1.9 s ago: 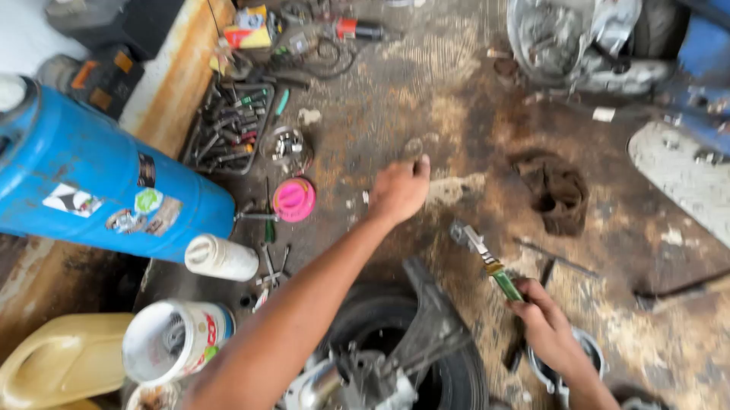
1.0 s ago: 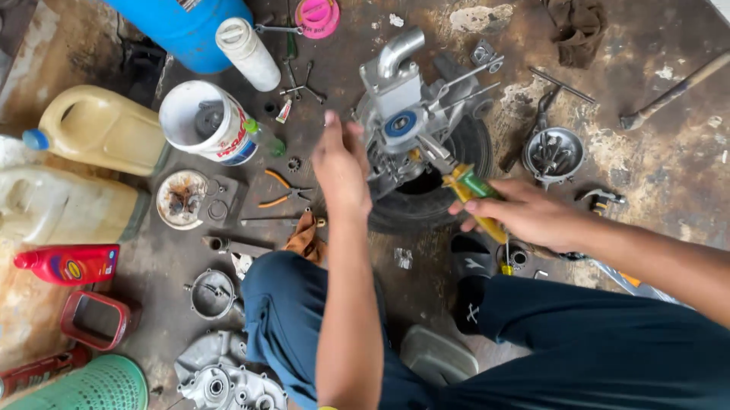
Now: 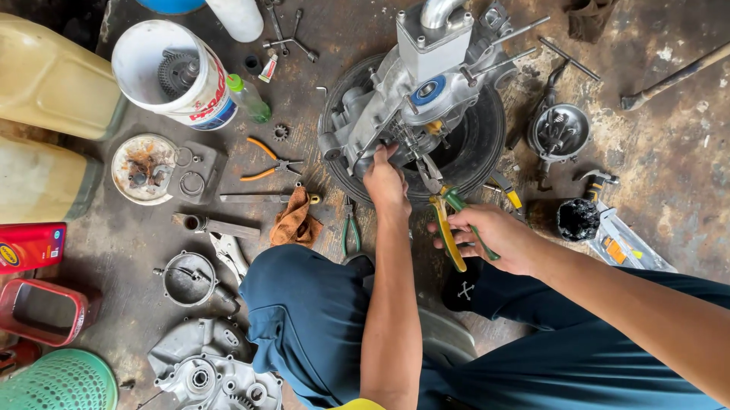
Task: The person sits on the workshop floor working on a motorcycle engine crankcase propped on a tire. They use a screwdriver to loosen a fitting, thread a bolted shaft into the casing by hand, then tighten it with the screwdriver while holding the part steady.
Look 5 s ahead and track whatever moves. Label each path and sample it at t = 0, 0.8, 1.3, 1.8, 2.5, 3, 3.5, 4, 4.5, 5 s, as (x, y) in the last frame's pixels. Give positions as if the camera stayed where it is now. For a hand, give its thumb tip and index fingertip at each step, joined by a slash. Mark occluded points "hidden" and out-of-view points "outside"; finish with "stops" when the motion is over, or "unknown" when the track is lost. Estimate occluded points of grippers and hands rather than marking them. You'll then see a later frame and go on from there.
left hand: (378, 148)/(398, 144) (387, 141)/(403, 147) (388, 142)/(404, 149) (400, 137)/(410, 154) (403, 136)/(408, 155) (405, 137)/(410, 156) (407, 135)/(413, 155) (400, 137)/(410, 153) stops
right hand: (451, 218)/(472, 224) (450, 218)/(464, 225) (447, 223)/(445, 228) (448, 225)/(445, 231) (454, 221)/(468, 224) (452, 220)/(456, 226) (449, 222)/(446, 229) (445, 229)/(449, 241) (450, 228)/(453, 243) (446, 231)/(459, 231)

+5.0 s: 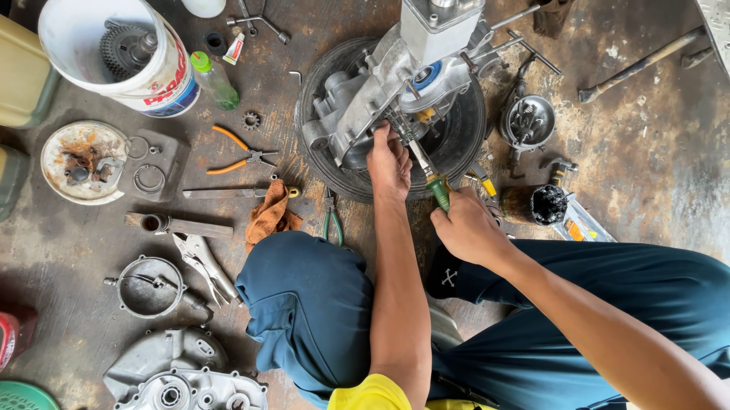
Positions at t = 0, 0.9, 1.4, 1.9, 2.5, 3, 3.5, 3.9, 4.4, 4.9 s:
green and yellow handled pliers: (433, 178) (441, 185) (475, 160) (442, 149) (437, 139) (437, 136) (438, 139) (439, 137) (445, 131) (449, 123)
left hand: (386, 123)/(394, 138) (388, 122)/(398, 136) (383, 115)/(396, 136) (376, 105)/(385, 127) (381, 96)/(379, 130) (381, 98)/(378, 130) (380, 107)/(384, 127) (379, 109)/(384, 130) (379, 111)/(388, 130) (383, 112)/(410, 109)
right hand: (434, 213)/(443, 212) (437, 219)/(440, 222) (501, 171)/(500, 178) (468, 158)/(462, 165) (468, 141)/(467, 152) (465, 137)/(467, 146) (467, 140)/(476, 146) (466, 141)/(484, 140) (477, 131)/(496, 130) (482, 121)/(502, 123)

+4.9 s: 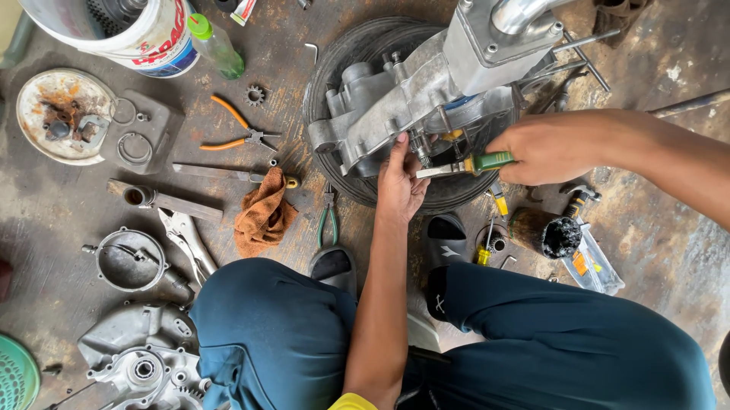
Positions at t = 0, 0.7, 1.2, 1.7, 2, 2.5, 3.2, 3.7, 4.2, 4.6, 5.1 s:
green and yellow handled pliers: (471, 164) (469, 169) (462, 171) (456, 172) (463, 175) (460, 215) (394, 222) (392, 216) (411, 217) stops
left hand: (400, 135)/(431, 135) (405, 140)/(441, 137) (406, 141)/(440, 139) (403, 140)/(444, 136) (403, 140)/(442, 136) (359, 156)/(398, 154) (361, 160)/(390, 149) (364, 163)/(392, 146) (377, 161)/(406, 157) (380, 159)/(411, 163) (369, 151)/(397, 153)
right hand: (509, 172)/(532, 180) (519, 171)/(544, 183) (510, 173)/(535, 184) (491, 168)/(518, 180) (519, 174)/(541, 178) (499, 223)/(510, 225) (408, 231)/(402, 215) (406, 224)/(398, 209) (441, 217)/(441, 201) (431, 195)/(436, 206) (474, 142)/(471, 139)

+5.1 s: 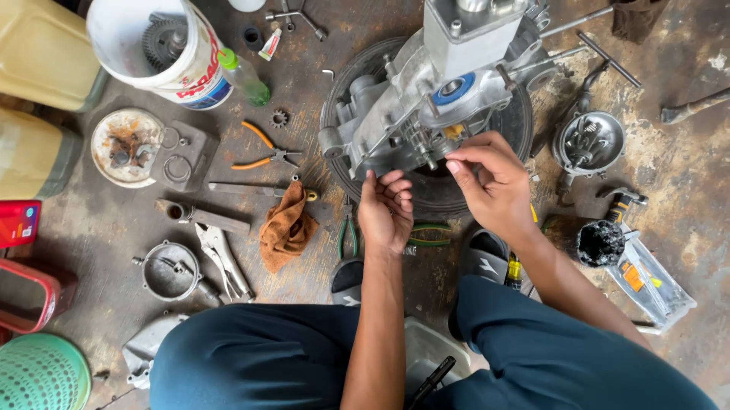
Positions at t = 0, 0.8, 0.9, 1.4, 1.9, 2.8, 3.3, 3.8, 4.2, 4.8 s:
right hand: (454, 162)/(450, 159) (434, 150)/(435, 146) (432, 150)/(434, 146) (429, 153)/(429, 149) (441, 163)/(427, 156) (445, 165)/(424, 154) (446, 164)/(424, 149) (445, 164)/(423, 154) (450, 160)/(430, 146) (417, 162)/(433, 150)

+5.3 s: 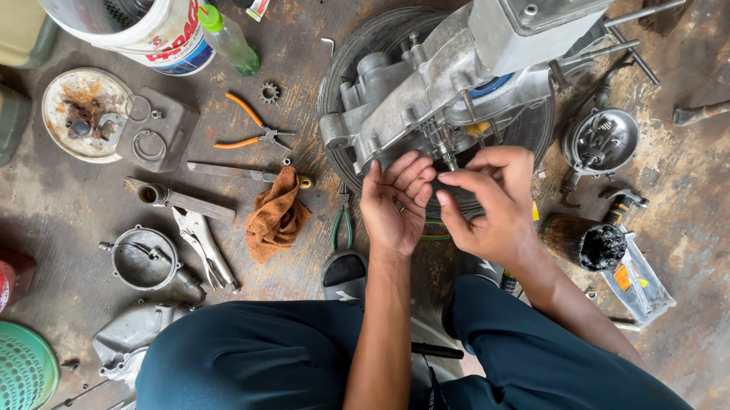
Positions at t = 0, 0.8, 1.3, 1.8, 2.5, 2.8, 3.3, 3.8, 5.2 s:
left hand: (372, 162)/(411, 154) (379, 160)/(434, 171) (373, 162)/(409, 164) stops
right hand: (443, 185)/(441, 175) (451, 195)/(451, 189) (473, 152)/(472, 150) (470, 157)/(476, 144) (459, 149)/(481, 149) (459, 150)/(482, 154) (468, 152)/(482, 159) (480, 154)/(463, 155) (478, 158)/(452, 154)

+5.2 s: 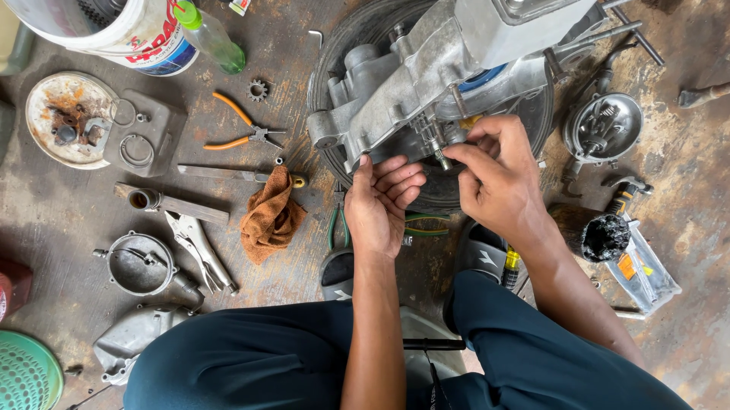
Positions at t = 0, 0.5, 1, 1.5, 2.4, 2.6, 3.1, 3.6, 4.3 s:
bunch of small metal pins: hidden hidden hidden (383, 208) (404, 214) (397, 213) (377, 209) stops
left hand: (363, 159)/(400, 160) (361, 158)/(399, 159) (361, 159)/(399, 160) (352, 159)/(404, 154) (352, 161)/(438, 146) (343, 163)/(427, 150) (330, 167)/(384, 149) stops
right hand: (473, 156)/(444, 154) (474, 156)/(445, 153) (474, 156)/(446, 157) (484, 161)/(462, 155) (415, 203)/(413, 201) (446, 200)/(450, 199) (462, 150)/(467, 153) (456, 152)/(460, 153) (461, 159)/(458, 156)

